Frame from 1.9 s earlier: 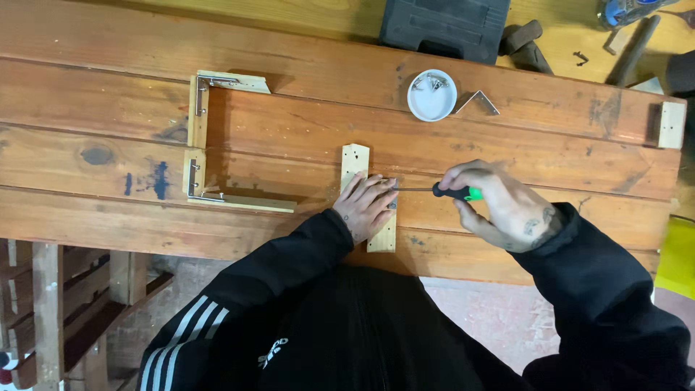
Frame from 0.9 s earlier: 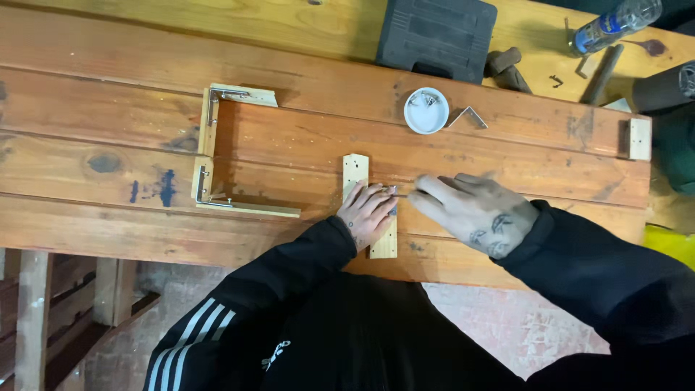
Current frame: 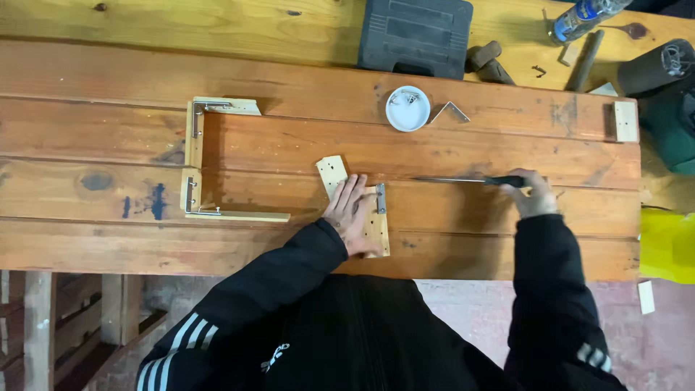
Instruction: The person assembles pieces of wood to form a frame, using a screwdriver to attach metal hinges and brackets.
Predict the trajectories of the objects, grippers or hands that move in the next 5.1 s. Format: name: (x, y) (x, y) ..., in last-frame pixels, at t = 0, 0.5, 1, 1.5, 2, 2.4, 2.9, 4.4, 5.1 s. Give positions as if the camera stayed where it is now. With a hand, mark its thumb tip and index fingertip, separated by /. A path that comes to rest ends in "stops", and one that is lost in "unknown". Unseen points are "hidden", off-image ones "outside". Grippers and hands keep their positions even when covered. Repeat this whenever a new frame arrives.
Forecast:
screwdriver with black and green handle: (484, 180) (467, 179) stops
longer wooden slat with metal bracket: (377, 223) (380, 220) (385, 213) (414, 224) (417, 224) (413, 230) (422, 199) (397, 173) (398, 171)
short wooden slat with drilled holes: (333, 177) (337, 180) (337, 180) (337, 180) (337, 180) (337, 180) (337, 180) (365, 191) (364, 192)
left hand: (382, 258)/(373, 194) (376, 259)/(375, 206) (382, 238)/(387, 221) (387, 226)/(381, 223) (378, 218)/(358, 212) (392, 226)/(389, 223) (399, 235)/(392, 226) (359, 215)/(355, 200) (361, 216)/(355, 204)
right hand: (500, 184)/(510, 169) (483, 190)/(497, 185) (387, 244)/(400, 219) (416, 220)/(430, 208) (422, 224)/(435, 217) (414, 228)/(417, 217) (390, 225)/(396, 218) (367, 178)/(375, 168) (379, 180)/(384, 170)

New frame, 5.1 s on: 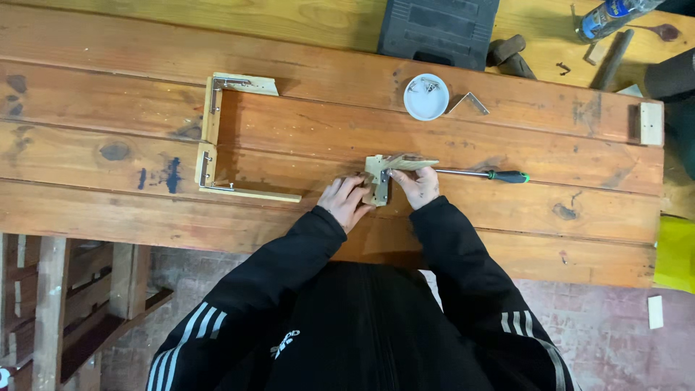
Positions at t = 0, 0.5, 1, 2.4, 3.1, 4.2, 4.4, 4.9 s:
longer wooden slat with metal bracket: (412, 163) (452, 161) (447, 164) (411, 161) stops
short wooden slat with drilled holes: (376, 181) (388, 193) stops
left hand: (371, 205)/(366, 192) (388, 212)/(370, 177) (387, 223)/(374, 188) (383, 220)/(380, 198) (385, 221)/(382, 200) (384, 220)/(380, 198) stops
right hand: (391, 171)/(397, 161) (417, 171)/(429, 165) (414, 171)/(424, 167) (386, 169)/(390, 158) (401, 170)/(404, 160) (397, 170)/(399, 156) stops

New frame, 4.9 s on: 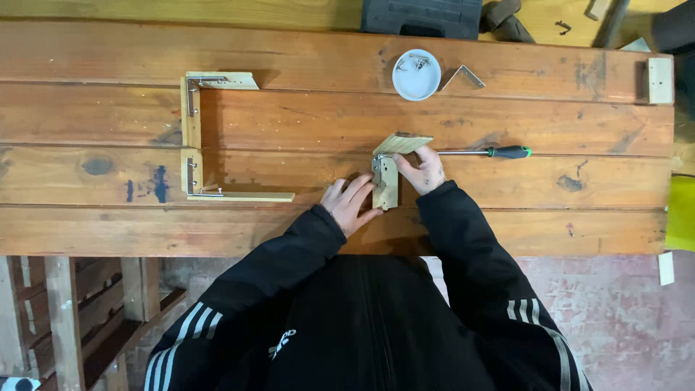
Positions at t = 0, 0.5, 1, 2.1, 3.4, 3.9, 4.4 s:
right hand: (394, 155)/(394, 141) (394, 155)/(394, 138) (395, 152)/(395, 135) (408, 75)/(414, 67) (384, 182)/(382, 182) (380, 187)/(381, 188) (382, 187)/(383, 191)

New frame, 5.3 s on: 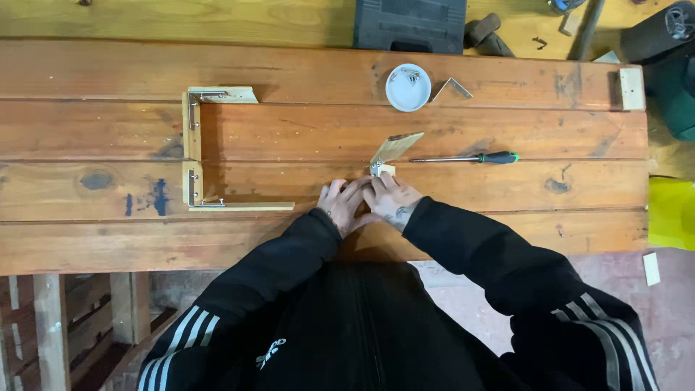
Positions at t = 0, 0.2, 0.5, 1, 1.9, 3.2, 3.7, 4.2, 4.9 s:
short wooden slat with drilled holes: (386, 173) (384, 171) (382, 187) (382, 185) (381, 182) (382, 189) (383, 187) (384, 193) (382, 197)
right hand: (362, 196)/(373, 191) (357, 213)/(373, 185) (379, 191)/(382, 191) (386, 192)/(388, 192) (379, 185)/(382, 190) (400, 88)/(398, 78) (413, 82)/(426, 78) (376, 173)/(376, 170) (375, 176)/(373, 173)

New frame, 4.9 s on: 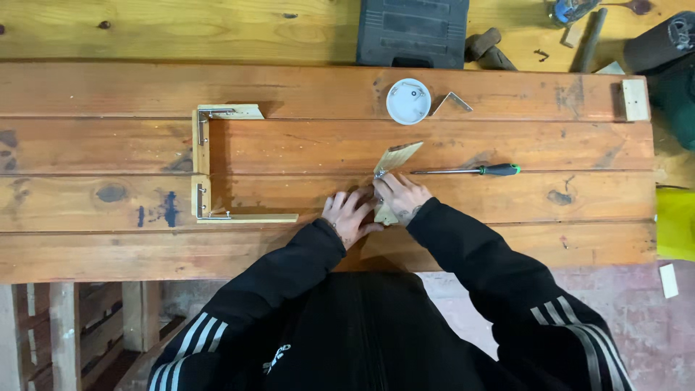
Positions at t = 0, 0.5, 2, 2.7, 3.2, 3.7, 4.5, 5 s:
screwdriver with black and green handle: (471, 171) (471, 171) (507, 186) (431, 199) (433, 201) (435, 194) (401, 201) (401, 199)
left hand: (384, 227)/(376, 199) (381, 227)/(375, 202) (378, 202)/(383, 195) (384, 201)/(384, 195) (385, 202)/(386, 196) (385, 198)/(383, 195) (384, 205)/(383, 197) (382, 204)/(383, 198)
right hand: (378, 187)/(377, 185) (376, 186)/(383, 187) (544, 198)/(544, 185) (443, 200)/(453, 191) (441, 201)/(451, 194) (447, 197)/(455, 190) (414, 197)/(409, 197) (411, 201)/(407, 184)

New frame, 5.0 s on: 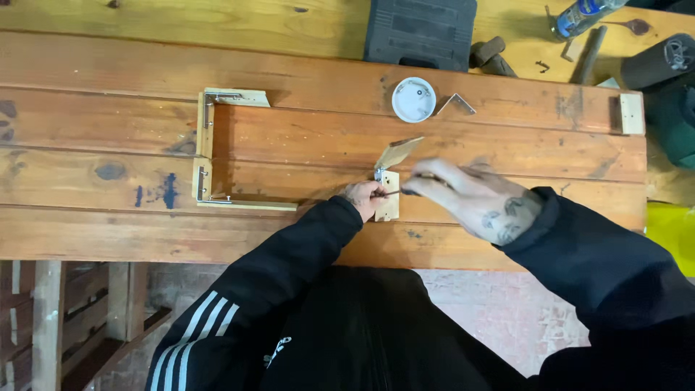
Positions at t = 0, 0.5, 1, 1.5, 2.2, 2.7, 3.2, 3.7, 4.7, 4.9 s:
screwdriver with black and green handle: (408, 190) (419, 189) (450, 186) (447, 179) (454, 171) (431, 173) (432, 170) (420, 178) (407, 172) (411, 169)
left hand: (385, 200)/(386, 193) (380, 201)/(385, 197) (384, 197)/(374, 179) (383, 196)/(385, 178) (378, 182)/(384, 179) stops
right hand: (422, 190)/(419, 172) (423, 192)/(454, 181) (477, 186)/(485, 165) (452, 170)/(469, 159) (465, 173)/(489, 157) (438, 171)/(455, 163) (452, 170)/(443, 163) (447, 181)/(435, 182) (424, 172)/(419, 165) (411, 171)/(443, 162)

